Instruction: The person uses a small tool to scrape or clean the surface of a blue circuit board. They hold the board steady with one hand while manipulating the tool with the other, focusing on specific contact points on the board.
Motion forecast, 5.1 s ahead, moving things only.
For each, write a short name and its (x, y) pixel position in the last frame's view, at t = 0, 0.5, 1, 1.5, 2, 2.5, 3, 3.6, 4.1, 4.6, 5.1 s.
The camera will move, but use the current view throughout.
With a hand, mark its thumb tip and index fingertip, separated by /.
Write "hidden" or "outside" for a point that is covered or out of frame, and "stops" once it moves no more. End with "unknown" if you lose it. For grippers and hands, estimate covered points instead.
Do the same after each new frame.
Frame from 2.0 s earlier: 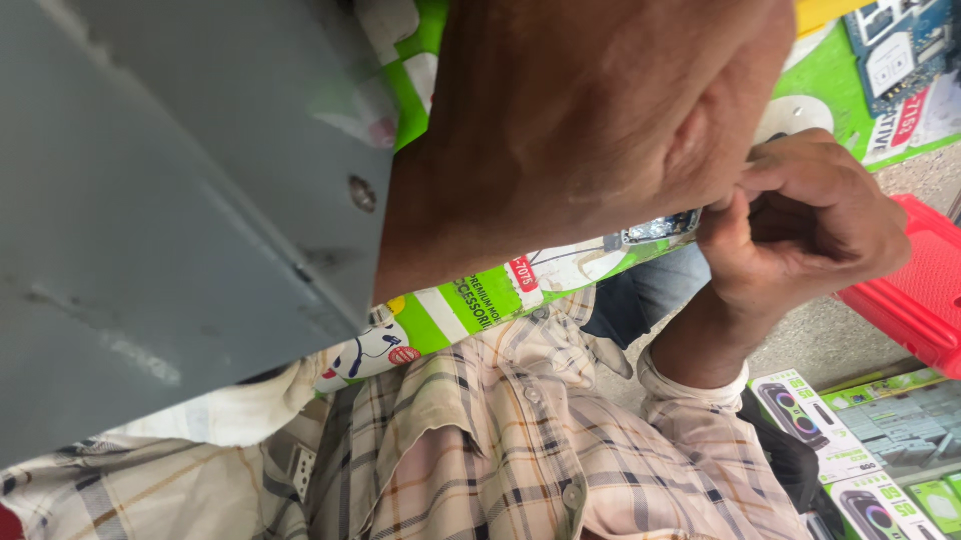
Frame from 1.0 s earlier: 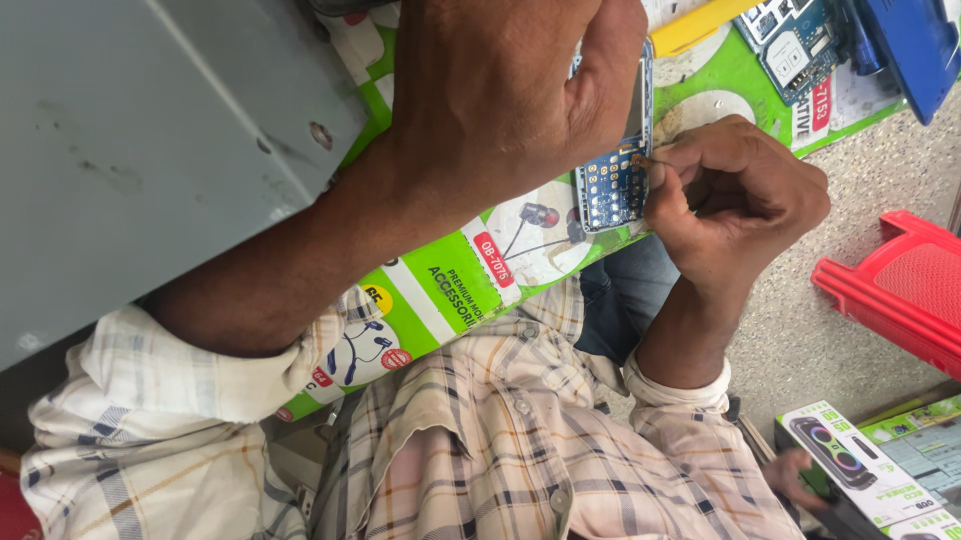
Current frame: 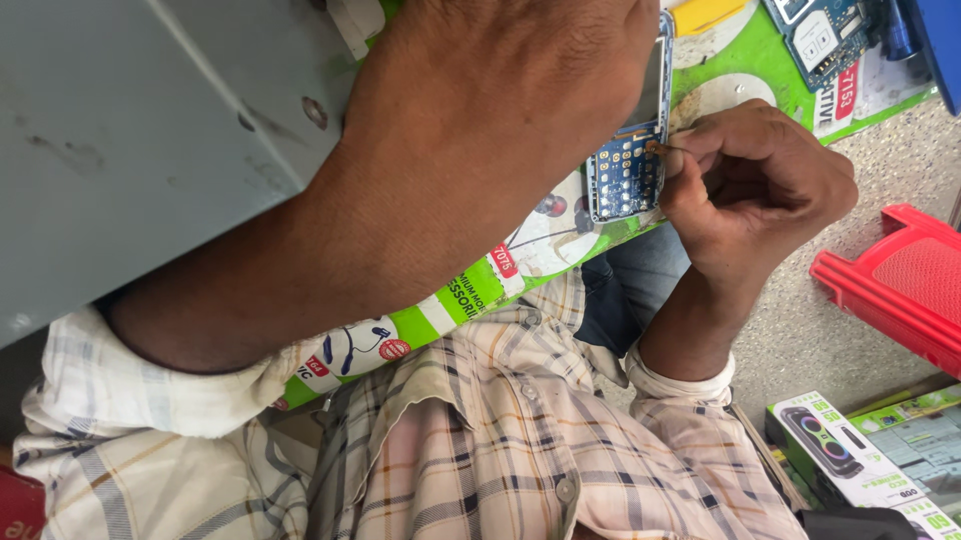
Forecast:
left hand: (552, 40)/(559, 30) (540, 51)/(533, 63) (533, 35)/(542, 44) (531, 40)/(531, 47) (532, 51)/(535, 54) (538, 57)/(538, 65) (537, 54)/(530, 76) (542, 49)/(541, 62) (541, 53)/(538, 64) (532, 50)/(536, 66) (523, 51)/(530, 74)

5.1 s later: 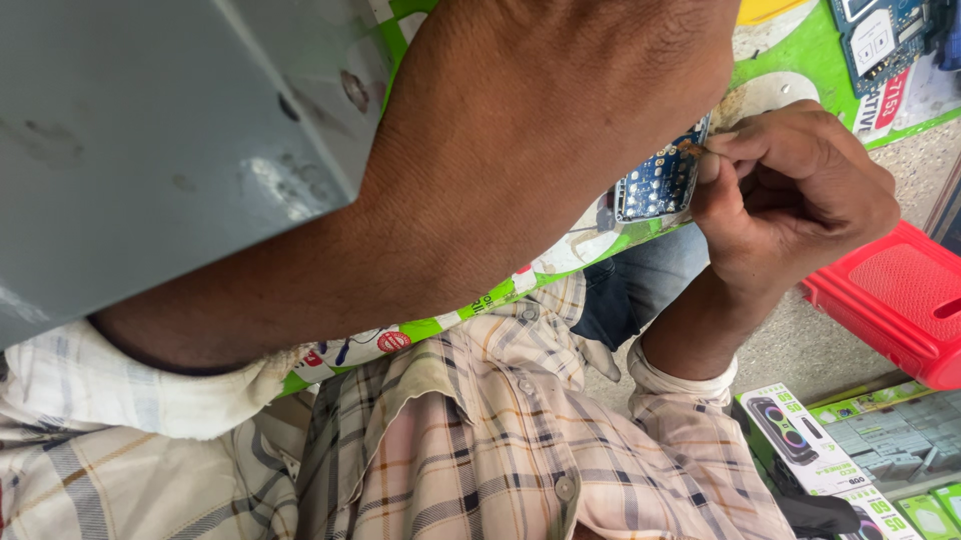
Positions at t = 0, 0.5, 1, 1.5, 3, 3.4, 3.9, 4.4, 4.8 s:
left hand: (583, 26)/(592, 54) (610, 23)/(614, 42) (582, 37)/(591, 66) (589, 24)/(604, 48) (576, 20)/outside (572, 22)/outside (575, 15)/outside (572, 26)/outside (576, 27)/outside
right hand: (702, 142)/(727, 136) (693, 142)/(722, 137) (696, 146)/(722, 140) (704, 137)/(729, 135) (720, 146)/(739, 139) stops

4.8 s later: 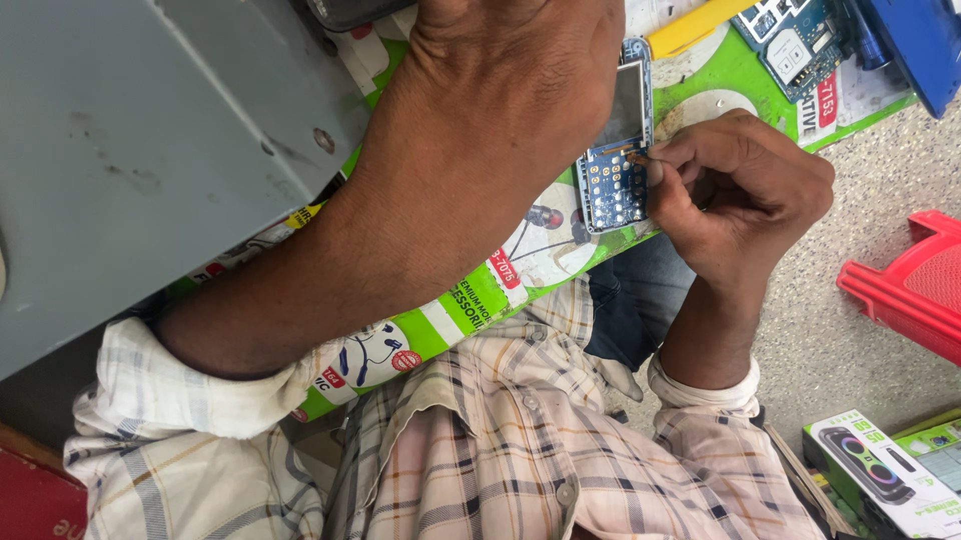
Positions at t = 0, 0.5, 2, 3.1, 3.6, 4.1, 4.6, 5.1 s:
blue phone circuit board with screen: (616, 145) (616, 145) (616, 145) (641, 173) (640, 172) (638, 175) (634, 171) (638, 154)
left hand: (484, 76)/(506, 15) (479, 62)/(491, 19) (494, 64)/(494, 48) (527, 169)/(518, 163) (556, 183)/(539, 164) (539, 193)/(525, 172) (540, 200)/(533, 171) (549, 193)/(536, 171)

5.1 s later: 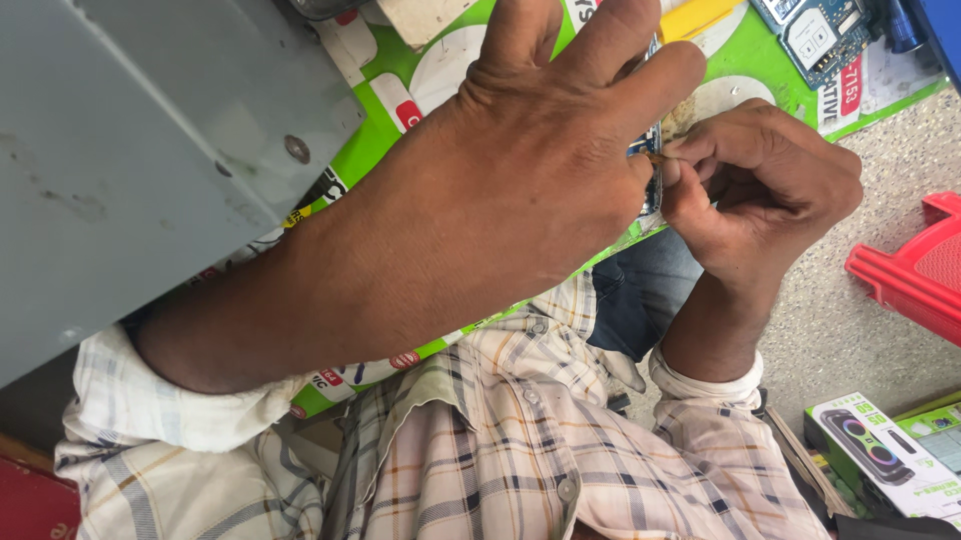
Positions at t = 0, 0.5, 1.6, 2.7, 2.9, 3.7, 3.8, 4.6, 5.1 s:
blue phone circuit board with screen: (646, 147) (651, 205) hidden hidden hidden hidden hidden hidden hidden
left hand: (552, 189)/(539, 167) (601, 180)/(612, 160) (676, 104)/(708, 75) (681, 95)/(710, 61) (679, 95)/(707, 61) (664, 108)/(691, 75) (661, 114)/(688, 83) (648, 137)/(673, 105) (640, 147)/(663, 117)
right hand: (665, 150)/(684, 139) (667, 160)/(690, 145) (633, 167)/(670, 157) (649, 168)/(714, 196) (649, 174)/(724, 207) (661, 188)/(741, 215) (660, 185)/(739, 213) (673, 188)/(754, 219) (675, 206)/(769, 220)

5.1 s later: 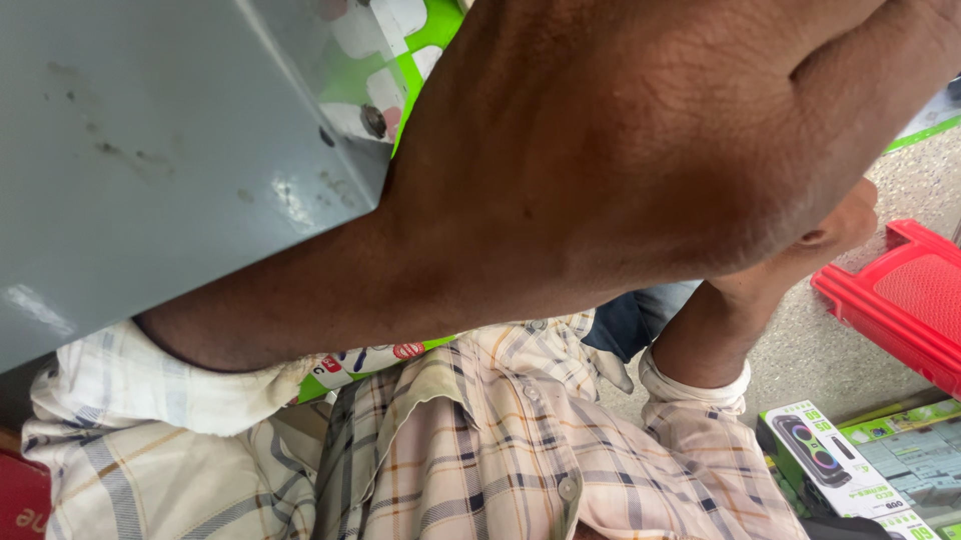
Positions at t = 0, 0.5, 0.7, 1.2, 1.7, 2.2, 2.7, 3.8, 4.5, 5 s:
small orange-tipped scraping tool: hidden hidden hidden hidden hidden hidden (664, 172) (678, 173) (686, 168) (677, 168)
blue phone circuit board with screen: hidden hidden hidden hidden hidden hidden (694, 201) (744, 175) (704, 156) (696, 155)
left hand: (728, 144)/(768, 114) (722, 149)/(761, 120) (724, 149)/(761, 115) (740, 129)/(777, 95) (742, 123)/(778, 88) (730, 138)/(766, 97) (655, 189)/(799, 94) (681, 179)/(657, 162) (605, 213)/(585, 208) (601, 209)/(578, 206)
right hand: (701, 210)/(785, 231) (703, 206)/(775, 195) (697, 208)/(783, 166) (693, 190)/(761, 202) (690, 186)/(754, 225) (688, 171)/(723, 171) (684, 178)/(695, 169) (693, 173)/(704, 174) (701, 168)/(719, 163) (695, 166)/(708, 161)

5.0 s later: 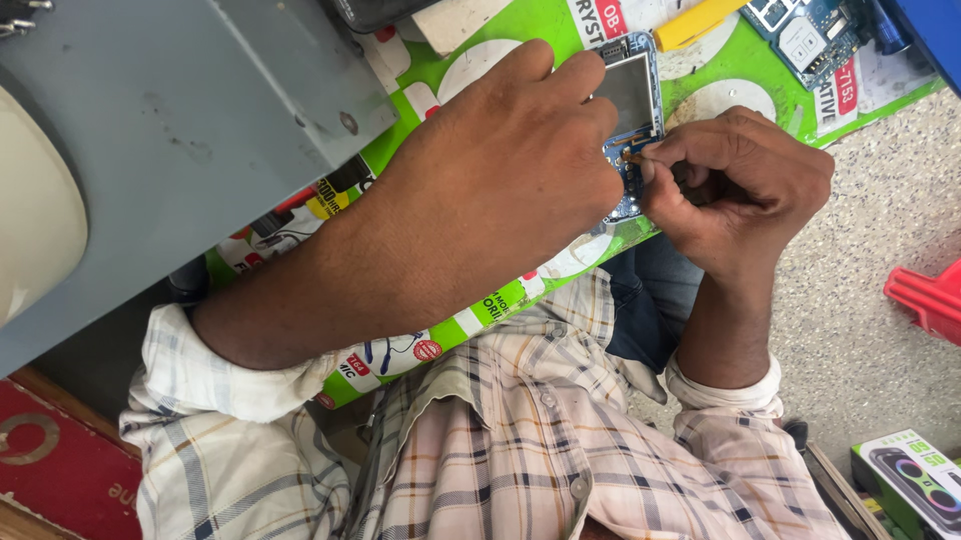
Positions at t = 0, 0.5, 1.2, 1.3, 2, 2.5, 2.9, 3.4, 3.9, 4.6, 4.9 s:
small orange-tipped scraping tool: (634, 158) (632, 159) (631, 161) (631, 163) (629, 163) (630, 160) (628, 160) (628, 161) (627, 159) (626, 159) (661, 156)
right hand: (650, 153)/(660, 147) (647, 152)/(659, 147) (647, 156)/(660, 149) (646, 156)/(659, 148) (645, 159)/(655, 152) (644, 158)/(658, 152) (643, 158)/(655, 151) (641, 158)/(655, 153) (640, 155)/(655, 150) (636, 154)/(655, 147) (683, 144)/(692, 140)

